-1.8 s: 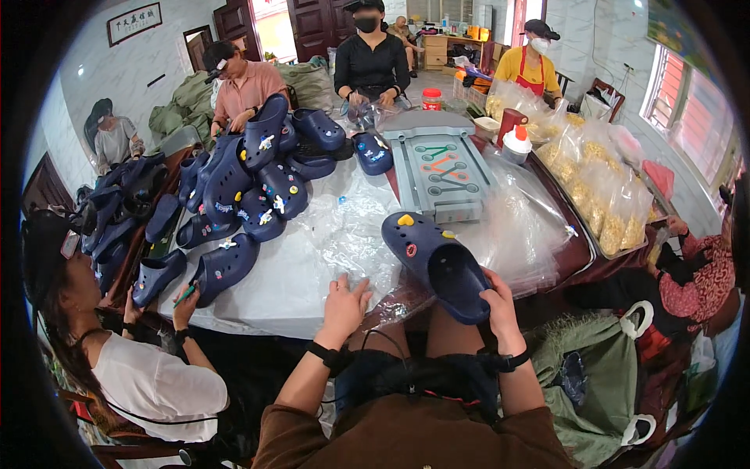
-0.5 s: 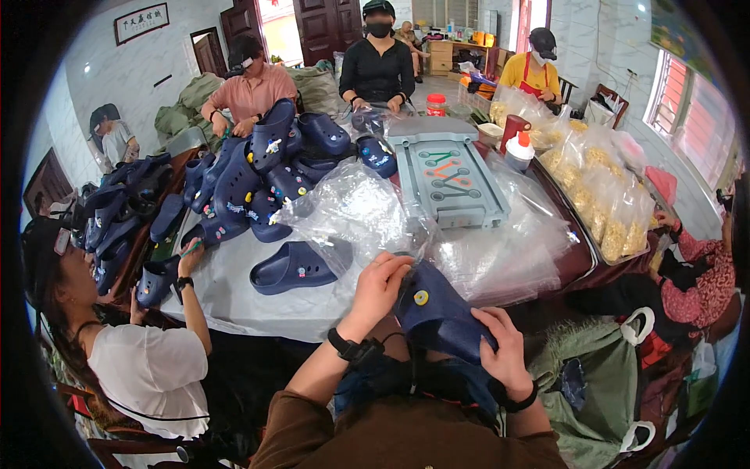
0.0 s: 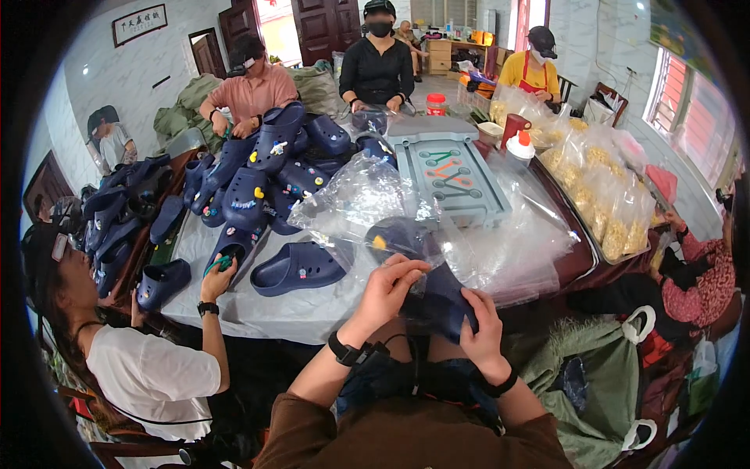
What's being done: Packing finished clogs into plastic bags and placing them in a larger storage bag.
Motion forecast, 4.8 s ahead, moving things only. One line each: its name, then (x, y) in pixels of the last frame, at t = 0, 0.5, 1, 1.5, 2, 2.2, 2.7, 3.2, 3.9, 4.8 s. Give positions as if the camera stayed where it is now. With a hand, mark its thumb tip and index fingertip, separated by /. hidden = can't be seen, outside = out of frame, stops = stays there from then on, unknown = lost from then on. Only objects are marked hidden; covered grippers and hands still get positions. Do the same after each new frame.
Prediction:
navy clog with yellow charm: (424, 279) (538, 272) (466, 254) (387, 256) (380, 250) (386, 250) (386, 247) (372, 233) (357, 213) (357, 213)
navy clog with white charm: (300, 267) (300, 267) (300, 267) (300, 267) (300, 267) (300, 267) (300, 267) (282, 277) (390, 266) (424, 278)
clear plastic bag: (363, 217) (423, 240) (402, 249) (381, 247) (392, 250) (388, 251) (387, 248) (372, 240) (364, 223) (367, 215)
left hand: (418, 273)/(426, 265) (430, 290)/(437, 288) (414, 329)/(401, 304) (400, 331)/(387, 312) (396, 296)/(390, 303) (410, 298)/(401, 306) (323, 291)/(308, 279) (288, 312)/(270, 318) (385, 305)/(380, 281) (403, 286)/(393, 268)
right hand: (468, 318)/(465, 289) (433, 299)/(458, 270) (419, 287)/(433, 280) (408, 294)/(423, 287) (427, 294)/(426, 276) (428, 304)/(434, 271) (411, 304)/(425, 266) (403, 286)/(411, 248) (430, 280)/(446, 254) (470, 339)/(465, 309)

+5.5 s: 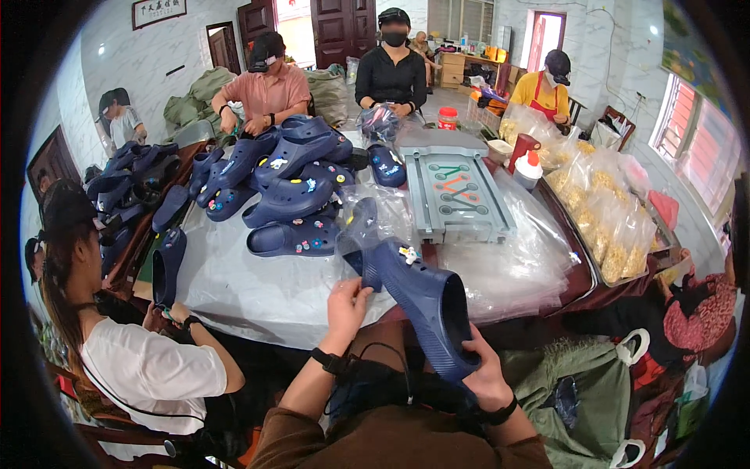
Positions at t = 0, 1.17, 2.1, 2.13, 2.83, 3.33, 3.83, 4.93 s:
navy clog with yellow charm: (361, 234) (361, 234) (361, 234) (361, 234) (361, 234) (359, 262) (357, 260) (359, 255)
navy clog with white charm: (424, 300) (367, 280) (352, 271) (355, 271) (385, 263) stops
clear plastic bag: (369, 240) (371, 242) (368, 242) (369, 242) (374, 234) (368, 252) (369, 258) (373, 259)
left hand: (369, 293)/(364, 288) (371, 342)/(348, 302) (332, 326)/(310, 303) (336, 326)/(313, 302) (331, 288)/(308, 267) (346, 322)/(348, 326) (371, 324)/(352, 321) (383, 313)/(357, 313)
right hand: (448, 356)/(450, 333) (379, 327)/(380, 336) (403, 271)/(406, 270) (403, 273)/(406, 270) (371, 328)/(406, 266) (383, 304)/(397, 286) (407, 276)/(428, 255) (424, 290)/(426, 281)

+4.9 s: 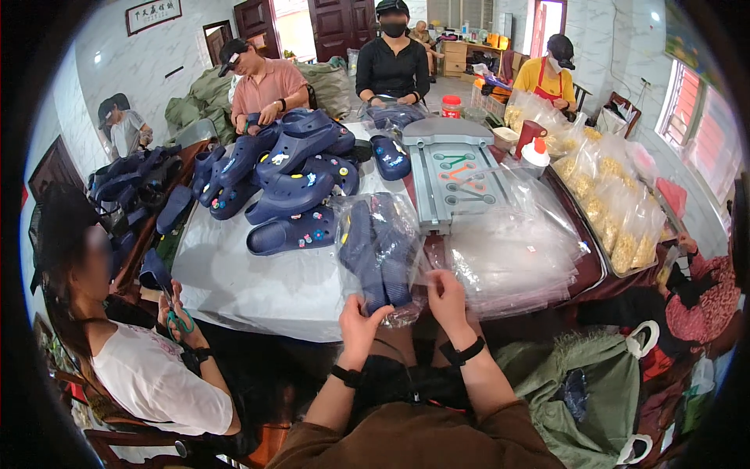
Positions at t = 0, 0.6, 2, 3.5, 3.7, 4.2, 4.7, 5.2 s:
navy clog with yellow charm: (359, 252) (363, 249) (382, 246) (578, 393) (570, 381) (568, 374) (575, 378) (575, 378)
navy clog with white charm: (393, 250) (402, 249) (390, 256) (589, 388) (581, 376) (576, 367) (582, 374) (582, 374)
clear plastic bag: (379, 252) (387, 257) (377, 243) (583, 390) (575, 379) (572, 371) (578, 376) (578, 376)
left hand: (390, 307)/(364, 307) (376, 304)/(363, 313) (372, 329)/(375, 319) (385, 333)/(391, 333) (398, 335)/(403, 337) (391, 338)/(397, 340) (322, 278)/(317, 261) (416, 302)/(419, 283)
right hand: (431, 282)/(433, 273) (457, 288)/(458, 283) (362, 312)/(402, 260) (604, 397)/(616, 384) (581, 389)/(595, 372) (572, 395)/(592, 377) (500, 316)/(498, 305) (468, 164)/(465, 149)

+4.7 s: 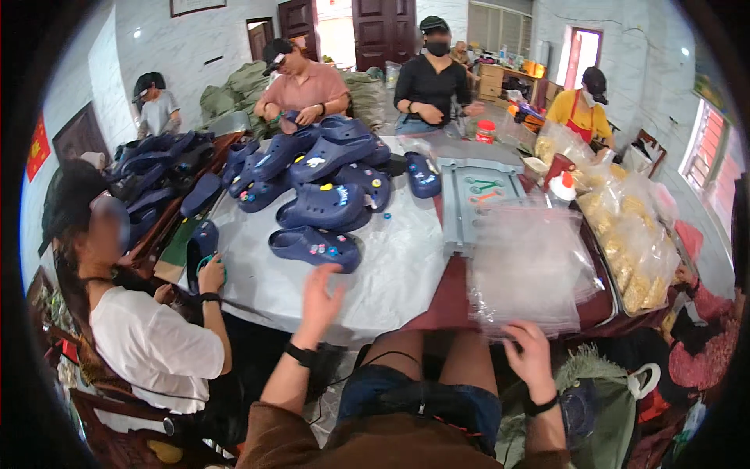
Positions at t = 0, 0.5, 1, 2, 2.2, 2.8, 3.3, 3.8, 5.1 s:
clear plastic bag: hidden hidden (521, 293) (507, 295) (505, 295) (503, 303) (409, 266) (394, 252) (393, 255)
navy clog with round charm: (203, 252) (203, 252) (203, 252) (203, 252) (203, 252) (203, 252) (203, 252) (203, 252) (431, 294)
left hand: (339, 287)/(335, 270) (428, 320)/(433, 302) (467, 311)/(474, 288) (489, 322)/(495, 294) (490, 320)/(502, 296) (483, 321)/(491, 296) (390, 342)/(355, 285) (399, 336)/(409, 319) (394, 325)/(400, 305)
right hand: (508, 341)/(507, 330) (491, 191)/(490, 176) (502, 310)/(506, 310) (510, 277)/(513, 287) (502, 283)/(510, 293) (490, 356)/(512, 356) (401, 327)/(410, 326) (369, 313)/(365, 286) (460, 306)/(452, 302)

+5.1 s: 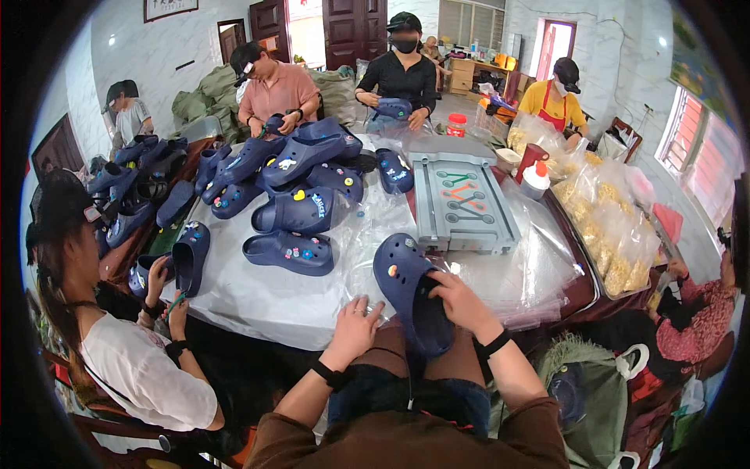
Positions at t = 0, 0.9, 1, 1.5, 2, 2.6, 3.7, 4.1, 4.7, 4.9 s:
clear plastic bag: (373, 252) (373, 255) (374, 256) (399, 267) (380, 278) (398, 266) (397, 266) (380, 273) (384, 268) (381, 266)
navy clog with round charm: (412, 291) (450, 301) (446, 321) (459, 332) (422, 316) (409, 288) (407, 264) (394, 272) (412, 261) (403, 259)
left hand: (378, 322)/(382, 303) (369, 291)/(373, 286) (367, 291)/(369, 283) (393, 304)/(401, 278) (420, 330)/(443, 303) (388, 322)/(381, 287) (350, 337)/(366, 314) (342, 335)/(354, 330) (326, 320)/(324, 290) (285, 276)/(266, 251)
right hand: (443, 300)/(435, 296) (497, 374)/(487, 347) (505, 388)/(491, 360) (486, 396)/(483, 371) (443, 381)/(444, 357) (420, 333)/(414, 321) (401, 314)/(404, 300) (393, 325)/(396, 311) (408, 303)/(416, 290) (394, 300)/(402, 289)

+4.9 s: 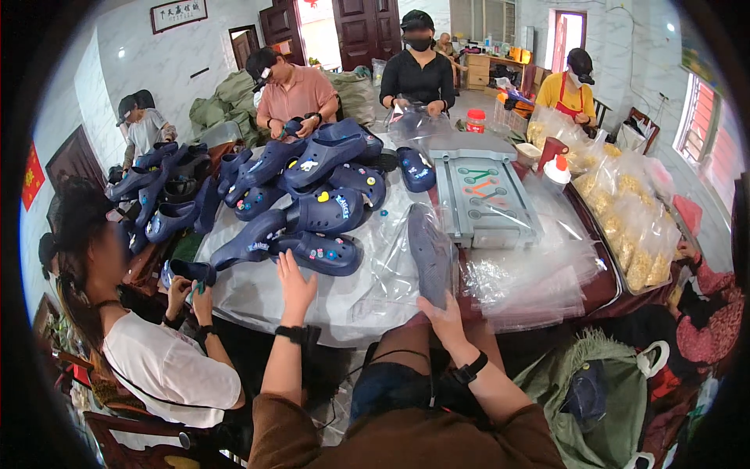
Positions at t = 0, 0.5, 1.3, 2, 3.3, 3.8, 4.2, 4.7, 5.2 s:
clear plastic bag: (408, 264) (403, 259) (410, 257) (413, 245) (416, 253) (404, 254) (401, 258) (416, 262) (413, 255)
navy clog with round charm: (429, 256) (422, 248) (427, 251) (419, 238) (419, 238) (419, 238) (411, 241) (437, 252) (432, 244)
navy clog with colorful charms: (316, 252) (322, 261) (373, 333) (404, 292) (406, 290) (392, 279) (394, 275) (403, 273) (398, 266)
left hand: (312, 274)/(293, 249) (309, 281)/(299, 271) (352, 322)/(361, 318) (391, 292)/(392, 288) (376, 313)/(377, 310) (371, 316)/(368, 306) (406, 322)/(367, 279) (401, 333)/(385, 310) (381, 299)/(386, 280)
right hand: (421, 297)/(428, 287) (417, 293)/(427, 286) (420, 295)/(432, 286) (423, 345)/(441, 292) (422, 342)/(415, 319) (410, 327)/(407, 307) (416, 313)/(443, 273) (418, 323)/(437, 299) (404, 321)/(411, 282)

